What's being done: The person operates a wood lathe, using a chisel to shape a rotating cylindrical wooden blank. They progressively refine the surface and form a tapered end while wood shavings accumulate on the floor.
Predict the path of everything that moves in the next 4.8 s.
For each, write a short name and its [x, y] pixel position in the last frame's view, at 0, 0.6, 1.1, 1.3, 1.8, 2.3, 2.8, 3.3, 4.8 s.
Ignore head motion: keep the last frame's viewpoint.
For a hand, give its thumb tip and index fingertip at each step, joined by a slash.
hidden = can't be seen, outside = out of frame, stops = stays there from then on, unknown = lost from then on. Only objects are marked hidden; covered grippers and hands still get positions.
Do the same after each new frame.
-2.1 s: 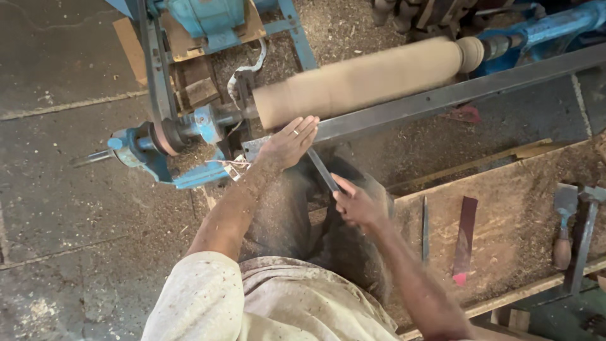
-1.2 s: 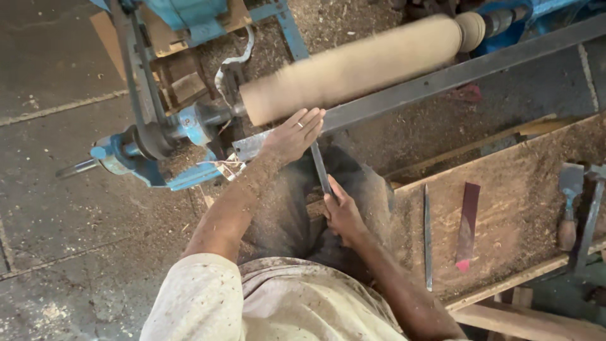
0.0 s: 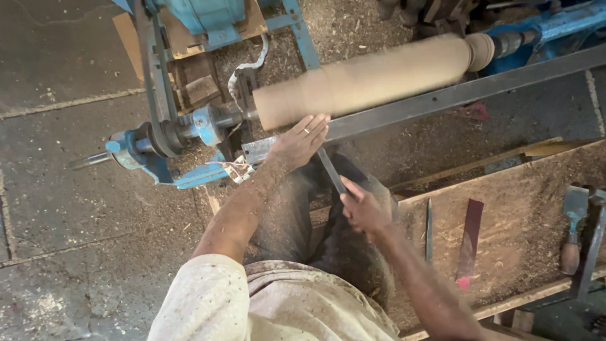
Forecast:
long flat steel turning chisel: [333, 176] [334, 177] [328, 156] [323, 156] [336, 155] [340, 167] [330, 186] [345, 173] [352, 174]
pale wooden blank: [371, 81] [371, 81] [371, 81] [371, 81] [353, 55] [365, 71] [372, 66] stops
left hand: [320, 143]/[329, 120] [335, 142]/[349, 121] [324, 122]/[337, 101] [317, 127]/[331, 106] [310, 75]/[305, 45] [305, 79]/[296, 70] [317, 161]/[339, 144] [338, 140]/[353, 120] [335, 143]/[346, 121]
right hand: [340, 198]/[338, 179] [334, 201]/[337, 183] [333, 178]/[334, 160] [327, 177]/[329, 159] [339, 180]/[339, 162] [344, 202]/[344, 182] [331, 206]/[332, 185] [344, 194]/[344, 173] [360, 195]/[357, 175]

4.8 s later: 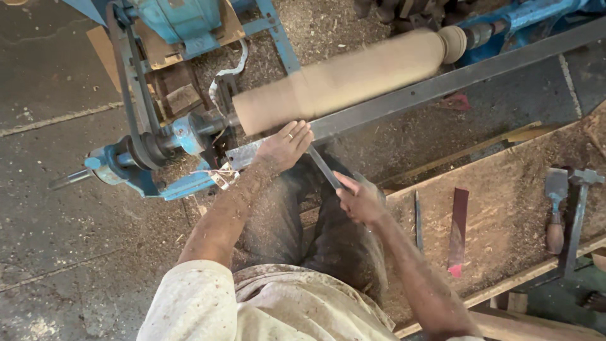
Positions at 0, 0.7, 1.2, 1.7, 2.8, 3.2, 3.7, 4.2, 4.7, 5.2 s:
long flat steel turning chisel: [328, 174] [332, 174] [350, 149] [310, 133] [294, 123] [295, 123] [292, 120] [295, 120] [295, 120] [294, 129]
left hand: [308, 146]/[317, 126] [324, 137]/[348, 121] [346, 113]/[359, 96] [296, 99]/[308, 78] [290, 87]/[299, 67] [292, 90]/[304, 70] [287, 86]/[296, 66] [281, 89]/[287, 70] [288, 88]/[295, 68] [291, 101]/[307, 84]
right hand: [337, 193]/[335, 174] [331, 191]/[326, 179] [352, 170]/[351, 148] [314, 158]/[311, 142] [292, 143]/[294, 128] [293, 145]/[297, 128] [293, 142]/[294, 126] [301, 141]/[301, 126] [298, 141]/[298, 127] [291, 150]/[294, 135]

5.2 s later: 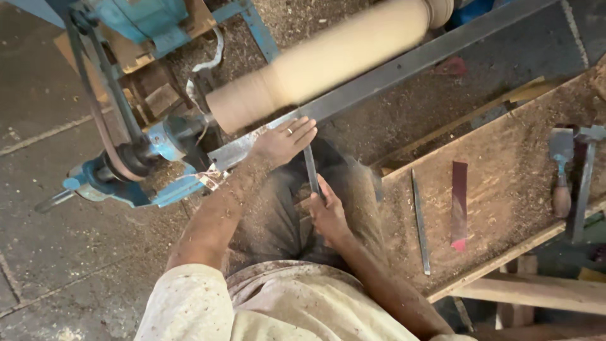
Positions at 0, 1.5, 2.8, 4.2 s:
long flat steel turning chisel: [312, 174] [310, 161] [306, 167] [308, 142]
left hand: [306, 144]/[322, 124] [301, 126]/[312, 104] [299, 130]/[309, 108] [300, 107]/[307, 89]
right hand: [311, 197]/[313, 175] [312, 181]/[314, 160] [306, 185]/[306, 163] [314, 152]/[309, 160]

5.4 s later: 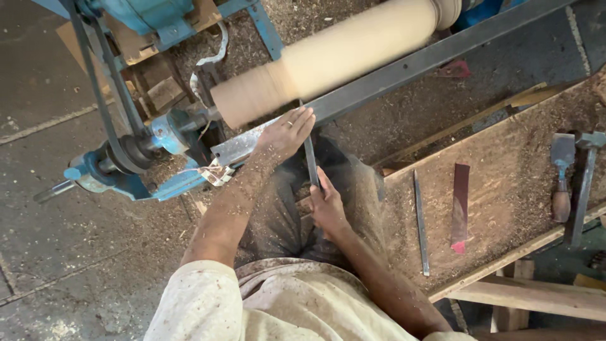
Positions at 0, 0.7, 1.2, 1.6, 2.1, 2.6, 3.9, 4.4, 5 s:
long flat steel turning chisel: [312, 168] [311, 167] [312, 166] [319, 165] [313, 174] [312, 171] [322, 166] [279, 227] [334, 194]
left hand: [309, 129]/[318, 108] [307, 128]/[316, 106] [309, 128]/[316, 105] [310, 129]/[316, 107] [313, 136]/[323, 116] [310, 133]/[319, 110] [307, 136]/[314, 113] [304, 238]/[299, 208] [325, 179]/[320, 175]
right hand: [311, 187]/[314, 166] [309, 187]/[313, 165] [311, 186]/[313, 163] [321, 184]/[319, 161] [311, 194]/[317, 172] [311, 191]/[315, 170] [331, 187]/[329, 163] [303, 236]/[296, 223] [338, 210]/[333, 211]

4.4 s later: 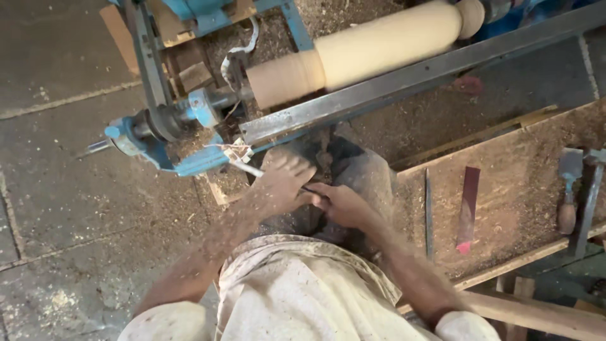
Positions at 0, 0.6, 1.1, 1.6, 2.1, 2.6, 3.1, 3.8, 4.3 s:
long flat steel turning chisel: [294, 184] [346, 164] [350, 132] [356, 125] [356, 125] [349, 129] stops
left hand: [316, 194]/[314, 167] [340, 144]/[335, 142] [349, 100]/[363, 78] [344, 97]/[350, 76] [342, 96]/[347, 75] [343, 96]/[351, 74] [347, 94]/[358, 72] [334, 101]/[339, 80] [336, 102]/[341, 80]
right hand: [315, 196]/[309, 184] [349, 179]/[343, 181] [347, 149]/[349, 132] [362, 147]/[360, 130] [363, 144]/[361, 128] [351, 149]/[350, 135] [340, 147]/[343, 131] [360, 147]/[356, 131] [354, 150]/[350, 137]

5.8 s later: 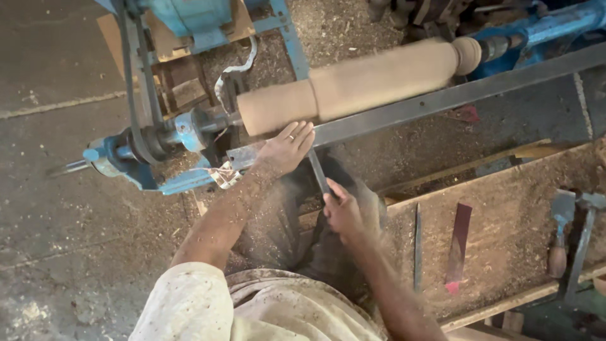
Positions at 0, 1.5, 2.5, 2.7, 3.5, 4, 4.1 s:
long flat steel turning chisel: [320, 176] [318, 183] [324, 190] [329, 187] [323, 190] [318, 195] [313, 196]
left hand: [310, 148]/[319, 124] [298, 156]/[304, 136] [314, 160]/[322, 136] [312, 157]/[319, 136] [317, 160]/[328, 137] [313, 164]/[326, 140] [308, 167]/[319, 143]
right hand: [322, 193]/[322, 178] [328, 198]/[325, 182] [325, 205]/[324, 188] [334, 202]/[330, 186] [324, 205]/[323, 190] [314, 207]/[317, 190] [314, 210]/[315, 193]

